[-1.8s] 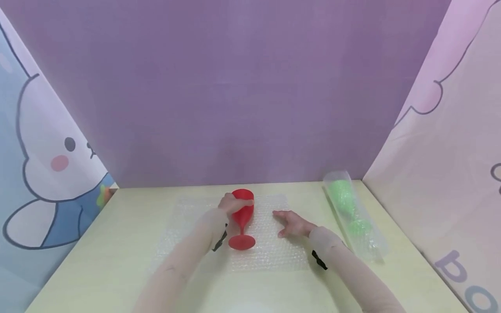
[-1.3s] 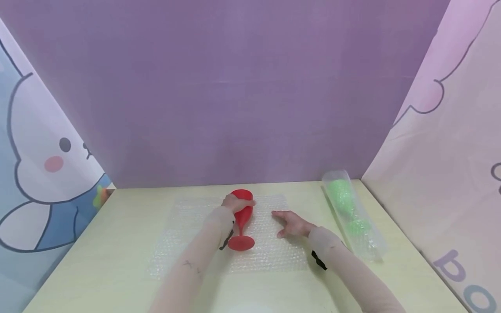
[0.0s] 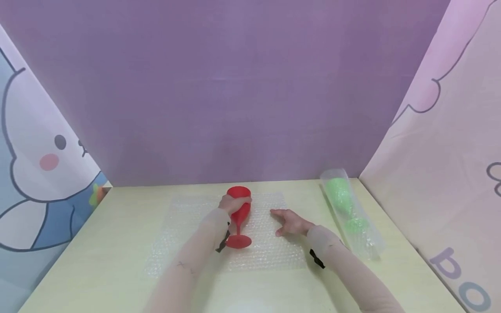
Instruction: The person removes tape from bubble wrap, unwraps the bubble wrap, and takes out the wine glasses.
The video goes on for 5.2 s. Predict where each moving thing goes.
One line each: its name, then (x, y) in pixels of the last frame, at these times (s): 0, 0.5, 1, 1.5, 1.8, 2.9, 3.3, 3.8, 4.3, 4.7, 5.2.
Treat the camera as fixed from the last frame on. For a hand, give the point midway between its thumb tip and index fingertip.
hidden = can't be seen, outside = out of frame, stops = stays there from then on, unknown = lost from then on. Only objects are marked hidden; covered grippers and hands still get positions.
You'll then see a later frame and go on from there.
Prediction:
red plastic wine glass: (240, 214) (235, 211) (226, 208) (217, 203) (203, 199) (135, 191) (118, 196) (112, 198) stops
left hand: (238, 201) (234, 197) (225, 191) (217, 188) (202, 186) (132, 178) (113, 181) (109, 185) stops

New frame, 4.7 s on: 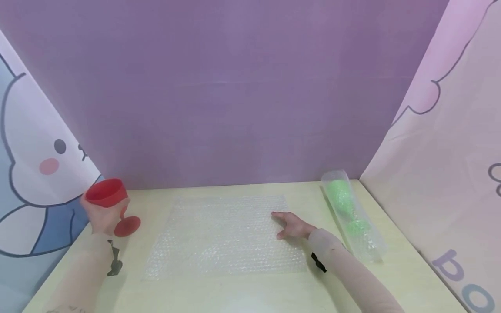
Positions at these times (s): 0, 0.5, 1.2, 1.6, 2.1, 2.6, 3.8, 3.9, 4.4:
clear bubble wrap sheet: (229, 234) (229, 234) (229, 234) (229, 234) (233, 233) (233, 232) (237, 217) stops

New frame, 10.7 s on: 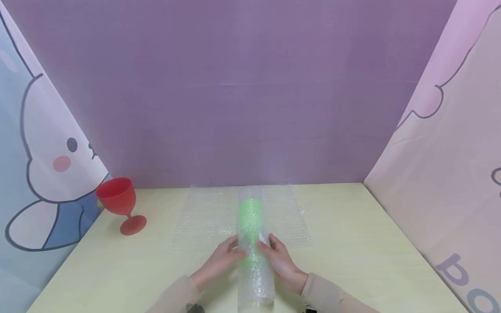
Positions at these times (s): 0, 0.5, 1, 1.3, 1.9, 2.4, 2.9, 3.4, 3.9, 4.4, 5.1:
left hand: (244, 242) (242, 242) (248, 228) (255, 228) stops
right hand: (263, 239) (262, 239) (263, 238) (263, 238) (263, 238) (257, 223) (250, 233) stops

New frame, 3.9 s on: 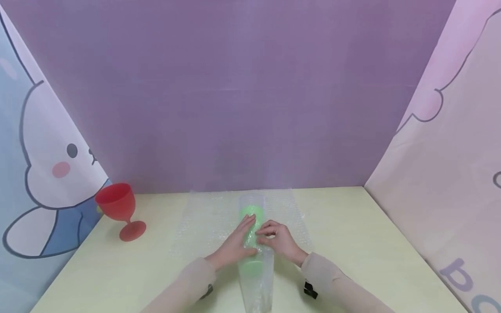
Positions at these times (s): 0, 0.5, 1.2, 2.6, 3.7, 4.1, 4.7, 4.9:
right hand: (253, 238) (253, 237) (254, 237) (257, 233) (258, 231) (263, 231) (277, 229) (280, 231)

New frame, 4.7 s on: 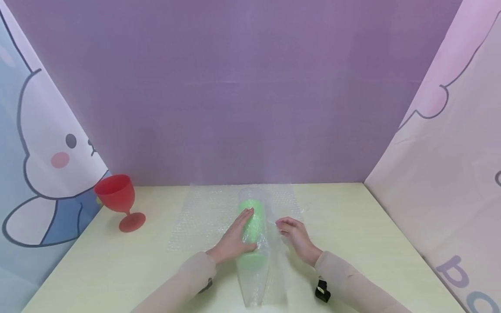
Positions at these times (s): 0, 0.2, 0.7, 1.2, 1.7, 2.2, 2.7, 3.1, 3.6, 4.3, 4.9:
green plastic wine glass: (252, 230) (252, 230) (252, 231) (251, 231) (252, 231) (252, 231) (253, 231) (252, 230) (251, 230) (245, 231) (239, 232)
right hand: (275, 224) (278, 226) (288, 230) (296, 228) (305, 224) (286, 213) (270, 229) (269, 237) (270, 242) stops

